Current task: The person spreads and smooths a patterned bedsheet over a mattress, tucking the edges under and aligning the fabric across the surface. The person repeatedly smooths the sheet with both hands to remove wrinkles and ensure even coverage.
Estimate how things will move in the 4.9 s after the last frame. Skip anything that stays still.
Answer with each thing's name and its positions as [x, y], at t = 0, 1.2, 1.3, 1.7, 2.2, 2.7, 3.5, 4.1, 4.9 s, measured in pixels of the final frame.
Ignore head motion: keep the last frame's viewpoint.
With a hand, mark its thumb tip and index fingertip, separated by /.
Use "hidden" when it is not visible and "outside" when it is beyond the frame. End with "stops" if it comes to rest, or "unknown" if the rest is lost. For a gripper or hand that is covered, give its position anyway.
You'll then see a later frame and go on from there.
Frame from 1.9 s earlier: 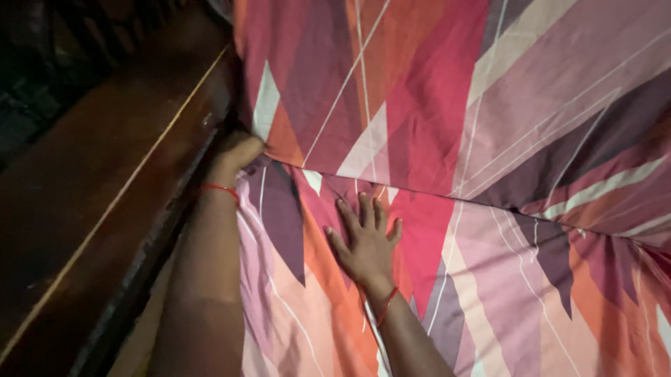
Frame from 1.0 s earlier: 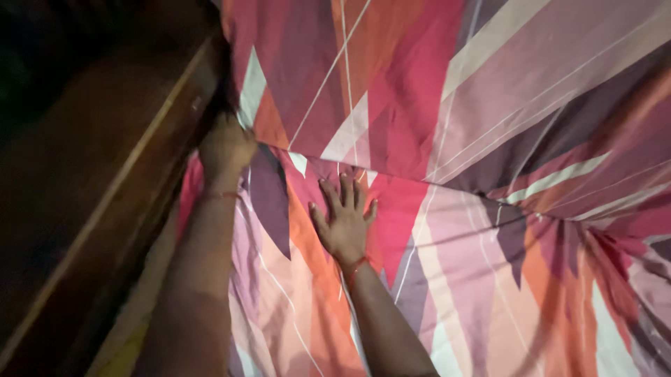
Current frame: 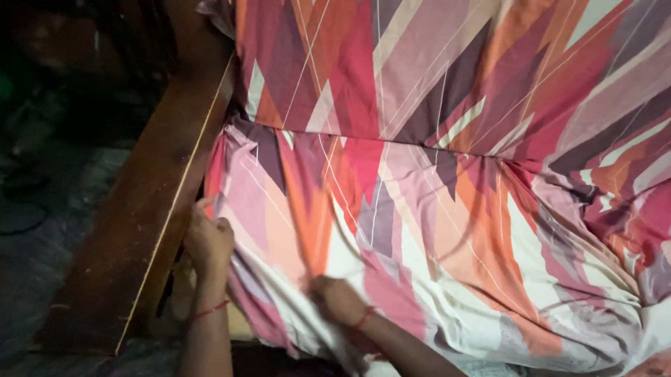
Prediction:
pink and orange patterned bedsheet: [451, 173] [434, 170] [428, 167] [415, 160] [411, 152] [400, 154] [435, 162] [457, 147] [423, 136]
left hand: [220, 223]/[208, 204] [270, 171]/[251, 152] [275, 152]/[254, 139] [277, 142]/[251, 140] [263, 126]/[251, 136] [261, 129]/[254, 134] [340, 165]/[320, 145] [428, 167]/[413, 146] [422, 168]/[403, 149]
right hand: [304, 299]/[306, 291] [347, 191]/[349, 184] [339, 197]/[347, 178] [348, 167]/[368, 150] [351, 138]/[363, 140] [350, 137]/[359, 141] [366, 156]/[375, 145] [461, 160]/[466, 165] [464, 171]/[471, 159]

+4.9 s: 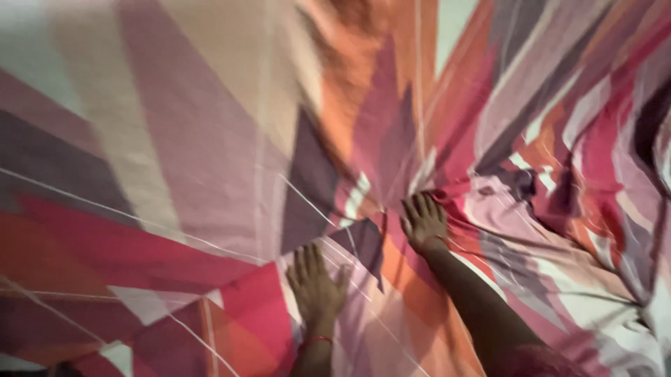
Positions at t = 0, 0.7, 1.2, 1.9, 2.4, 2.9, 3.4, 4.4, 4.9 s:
pink and orange patterned bedsheet: [335, 199] [414, 212] [402, 184] [439, 211] [503, 215] [506, 233] [543, 254] [458, 196] [495, 178]
left hand: [348, 267]/[312, 244] [348, 251]/[316, 254] [361, 244]/[337, 245] [414, 254]/[380, 254] [494, 249]/[460, 242] [542, 342]/[515, 294] outside [558, 253]/[544, 245] [544, 195]/[528, 177]
right hand: [403, 219]/[406, 199] [561, 230]/[568, 212] [569, 225]/[576, 205] [559, 246]/[566, 229] [578, 236]/[579, 220] [659, 324]/[632, 297] outside [616, 176]/[633, 171] [614, 141]/[635, 140]

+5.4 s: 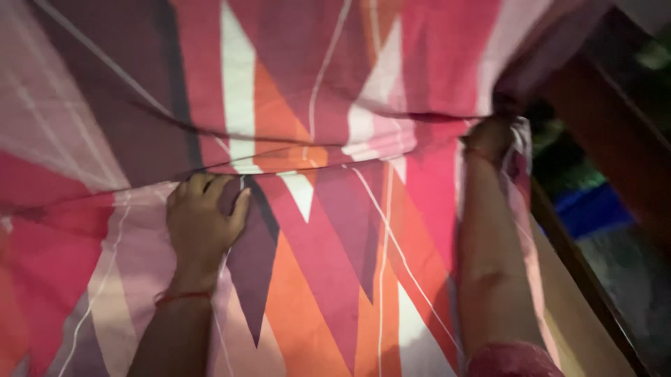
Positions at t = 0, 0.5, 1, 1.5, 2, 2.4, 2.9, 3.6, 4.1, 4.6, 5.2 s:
pink and orange patterned bedsheet: [257, 183] [251, 159] [250, 164] [215, 191] [201, 190] [222, 182] [219, 167] [227, 193] [230, 191] [249, 187] [211, 227]
left hand: [246, 192]/[227, 179] [239, 190]/[218, 178] [249, 192]/[216, 178] [258, 197]/[216, 177] [271, 207]/[223, 172] [270, 208]/[224, 179] [262, 214]/[218, 185] [283, 237]/[248, 196] [288, 244]/[256, 203] [286, 209]/[244, 175] [230, 221]/[195, 188]
right hand: [473, 125]/[510, 112] [430, 127]/[446, 119] [444, 124]/[474, 110] [371, 174]/[375, 154] [371, 150]/[377, 145] [332, 179]/[335, 158] [313, 174]/[330, 162] [306, 188]/[314, 160] [305, 192]/[306, 166] [304, 185]/[311, 164] [292, 186]/[303, 161]

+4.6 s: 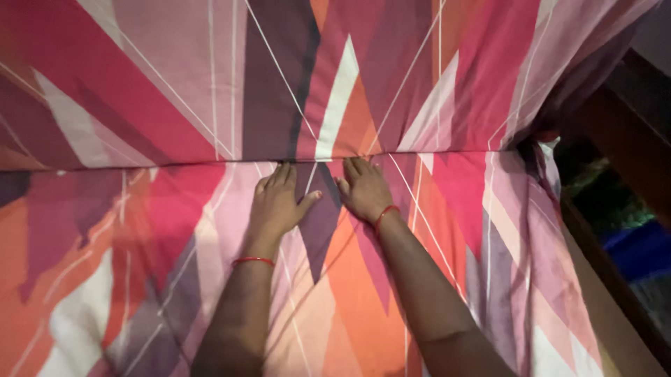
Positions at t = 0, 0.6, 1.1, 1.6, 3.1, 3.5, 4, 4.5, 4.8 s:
pink and orange patterned bedsheet: [294, 173] [258, 202] [252, 195] [187, 205] [254, 192] [310, 187] [270, 210] [251, 227] [254, 224]
left hand: [321, 194]/[291, 163] [275, 196]/[252, 167] [215, 182]/[197, 164] [34, 201]/outside [113, 250]/[99, 229] [176, 264]/[141, 230] [264, 339]/[244, 297] outside outside
right hand: [339, 177]/[347, 162] [329, 177]/[341, 160] [328, 161]/[339, 153] [324, 160]/[344, 147] [498, 210]/[518, 194] [537, 222]/[569, 212] [513, 251]/[522, 244] [553, 262]/[577, 257] [572, 266]/[588, 269]

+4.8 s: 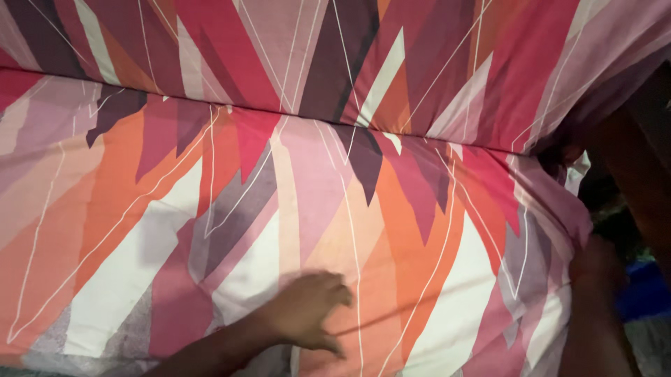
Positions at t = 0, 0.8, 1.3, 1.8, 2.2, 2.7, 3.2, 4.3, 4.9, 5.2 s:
pink and orange patterned bedsheet: [299, 183] [342, 151] [374, 138] [372, 125] [360, 133] [359, 146] [361, 147] [354, 147] stops
left hand: [340, 353]/[343, 305] [377, 190]/[371, 175] [388, 152]/[370, 123] [382, 147]/[363, 119] [383, 148]/[365, 122] [433, 180]/[440, 143] [438, 167]/[434, 129] [436, 168]/[429, 126] [423, 182]/[428, 143] [424, 172]/[429, 137]
right hand: [575, 241]/[590, 245] [548, 161]/[582, 142] [527, 146]/[528, 147] [533, 136]/[532, 141] [548, 137]/[550, 138] [548, 132]/[524, 142] [545, 129]/[538, 133] [544, 132]/[540, 141] [542, 133]/[539, 142] [554, 126]/[555, 127]

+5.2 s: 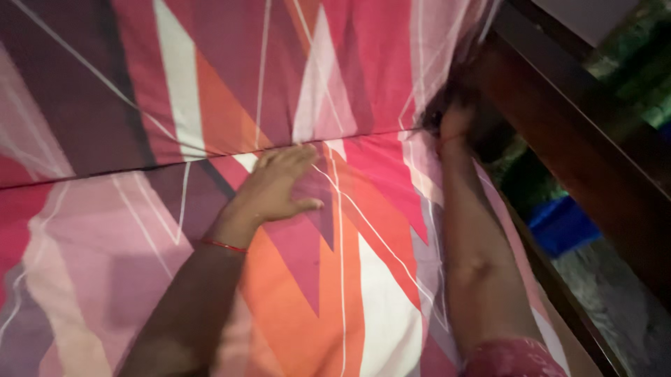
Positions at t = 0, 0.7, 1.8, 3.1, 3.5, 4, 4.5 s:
pink and orange patterned bedsheet: [231, 183] [224, 157] [208, 168] [201, 186] [161, 189] [83, 211] [3, 242]
left hand: [318, 207]/[312, 156] [319, 202]/[301, 154] [311, 204]/[299, 158] [243, 176]/[218, 152] [191, 200]/[172, 167] outside outside
right hand: [460, 88]/[462, 88] [453, 67]/[456, 68] [402, 73]/[455, 53] [296, 167]/[312, 147] [290, 170]/[316, 139] [167, 158]/[197, 158] [41, 231]/[49, 194]

